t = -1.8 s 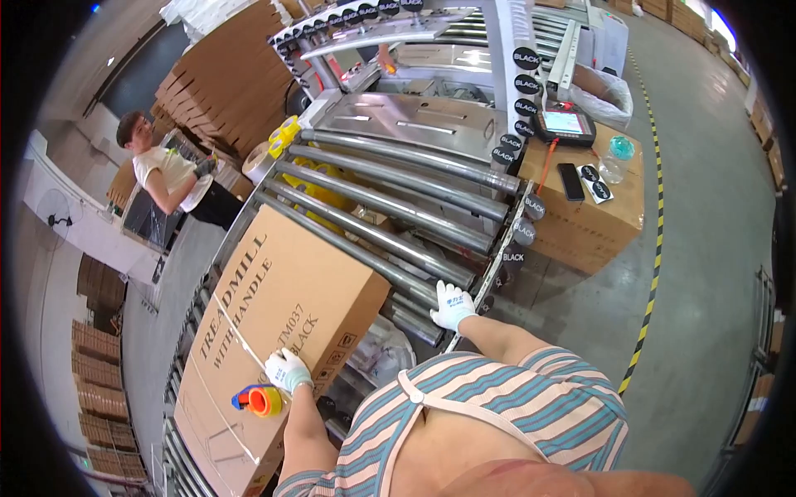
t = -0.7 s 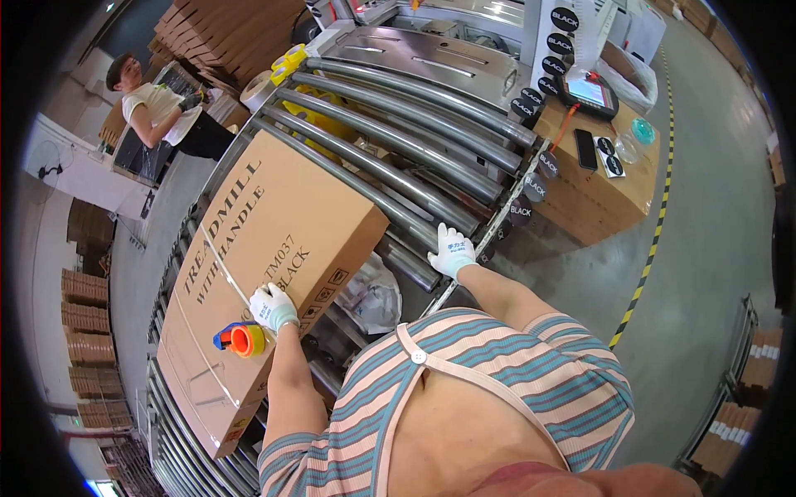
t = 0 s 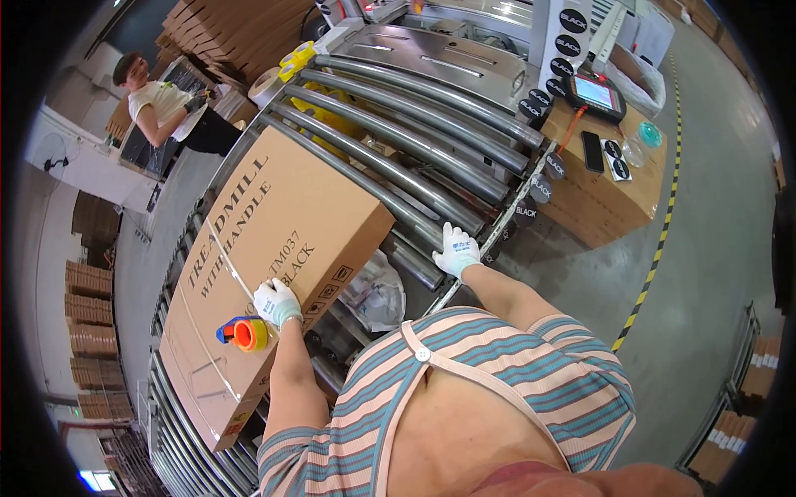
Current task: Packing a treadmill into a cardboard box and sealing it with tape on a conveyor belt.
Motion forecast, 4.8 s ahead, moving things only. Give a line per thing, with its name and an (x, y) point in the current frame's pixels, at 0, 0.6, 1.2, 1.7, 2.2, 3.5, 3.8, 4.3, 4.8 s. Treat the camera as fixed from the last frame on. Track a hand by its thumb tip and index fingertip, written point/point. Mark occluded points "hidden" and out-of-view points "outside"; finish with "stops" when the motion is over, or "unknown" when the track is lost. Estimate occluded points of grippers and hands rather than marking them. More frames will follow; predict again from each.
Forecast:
large cardboard treadmill box: (256, 276) (255, 281) (242, 297) (249, 311) (241, 315) (248, 278) (250, 275) (250, 274) (256, 271)
left hand: (273, 280)/(272, 285) (276, 279)/(274, 285) (281, 270)/(281, 278) (284, 261)/(288, 270) (224, 334)/(231, 338) (236, 356)/(234, 357) stops
right hand: (436, 254)/(450, 225) (438, 253)/(451, 226) (443, 246)/(455, 218) (325, 228)/(322, 204) (322, 223)/(320, 203) (324, 227)/(327, 207) stops

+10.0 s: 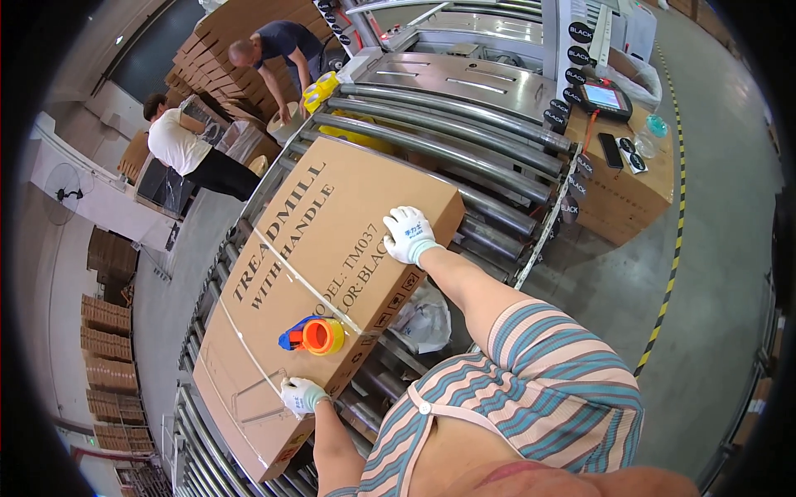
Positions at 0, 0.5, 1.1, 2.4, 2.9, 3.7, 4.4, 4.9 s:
large cardboard treadmill box: (308, 293) (308, 294) (305, 301) (300, 300) (306, 298) (305, 297) (294, 308) (298, 303)

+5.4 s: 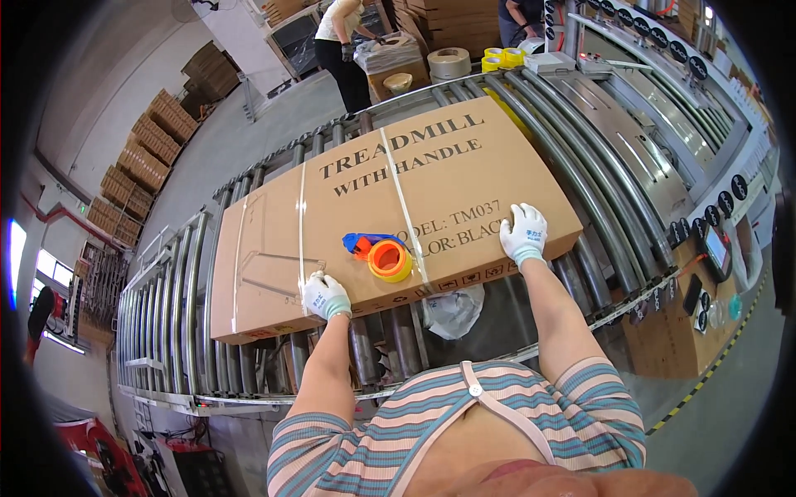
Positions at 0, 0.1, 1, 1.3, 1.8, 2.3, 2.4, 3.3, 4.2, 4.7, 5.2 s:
large cardboard treadmill box: (383, 219) (384, 217) (406, 215) (409, 216) (406, 215) (398, 219) (399, 218) (409, 222) (398, 225) (381, 227) (367, 230)
left hand: (325, 277)/(322, 275) (325, 276)/(323, 274) (317, 272)/(313, 270) (320, 271)/(314, 268) (321, 274)/(316, 271) (332, 275)/(324, 272) (334, 276)/(325, 274) (343, 275)/(333, 273) (341, 283)/(339, 272) (346, 285)/(340, 276) (318, 299)/(312, 290)
right hand: (507, 222)/(516, 208) (507, 222)/(516, 208) (504, 220)/(512, 213) (506, 218)/(514, 212) (506, 219)/(514, 211) (514, 217)/(520, 204) (515, 216)/(521, 203) (511, 210)/(519, 199) (486, 216)/(494, 198) (491, 218)/(498, 199) (500, 216)/(506, 196)

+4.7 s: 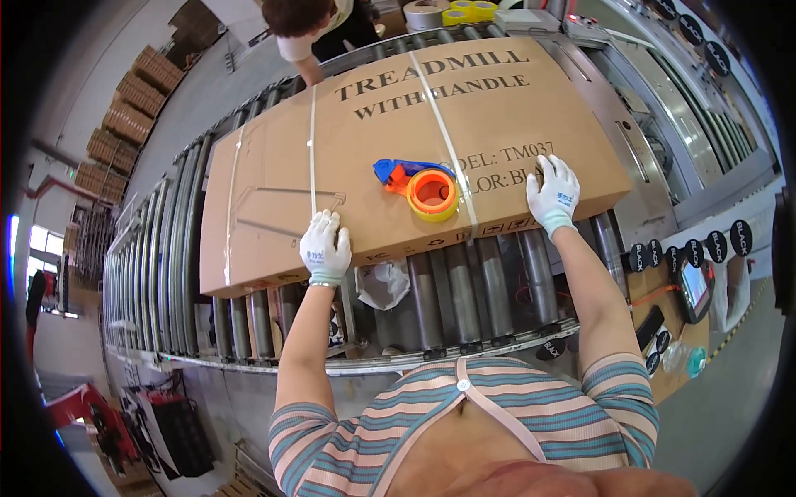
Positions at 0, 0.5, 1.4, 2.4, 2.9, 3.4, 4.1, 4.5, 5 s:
large cardboard treadmill box: (404, 159) (390, 159) (419, 157) (430, 150) (427, 151) (427, 159) (412, 163) (415, 166) (454, 158)
left hand: (341, 229)/(335, 216) (300, 245)/(294, 233) (364, 213)/(347, 188) (371, 206)/(359, 185) (367, 204)/(361, 189) (359, 207)/(355, 193) (364, 199)/(359, 187) (399, 218)/(382, 214) (406, 348)/(398, 345)
right hand: (533, 176)/(543, 157) (540, 176)/(549, 157) (576, 155)/(597, 149) (518, 162)/(540, 146) (521, 161)/(540, 148) (515, 160)/(532, 151) (592, 349)/(592, 340) (531, 452)/(528, 453) (492, 374)/(489, 390)

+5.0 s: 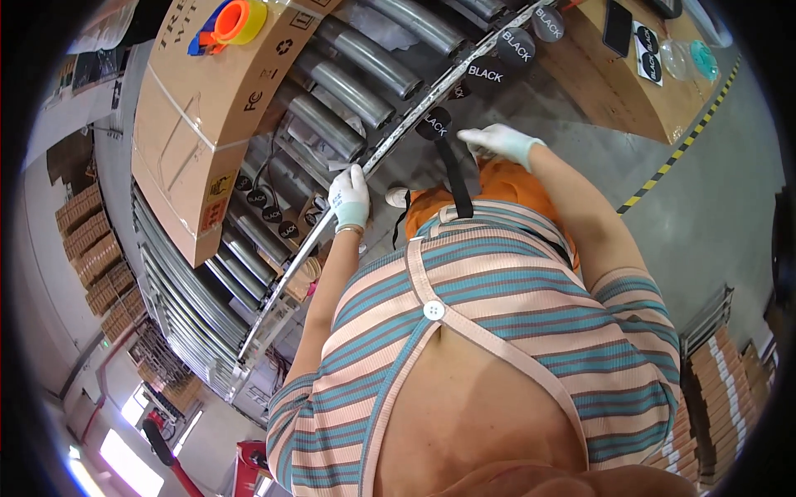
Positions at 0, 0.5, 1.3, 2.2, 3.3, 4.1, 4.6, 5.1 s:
sheet of round BLACK stickers: (648, 53) (648, 53) (648, 53) (648, 53) (646, 54) (650, 57) outside (392, 60)
left hand: (358, 169)/(354, 172) (358, 165)/(355, 171) (344, 168)/(344, 174) (330, 172)/(322, 175) (327, 148)/(320, 151) (350, 177)/(343, 184) (511, 16)/(510, 1) (396, 74)/(389, 51)
right hand: (461, 135)/(476, 154) (469, 159)/(474, 165) (547, 144)/(549, 149) (636, 85)/(645, 91) (626, 74)/(649, 81) (645, 75)/(650, 78) (536, 56)/(528, 44) (433, 98)/(449, 63)

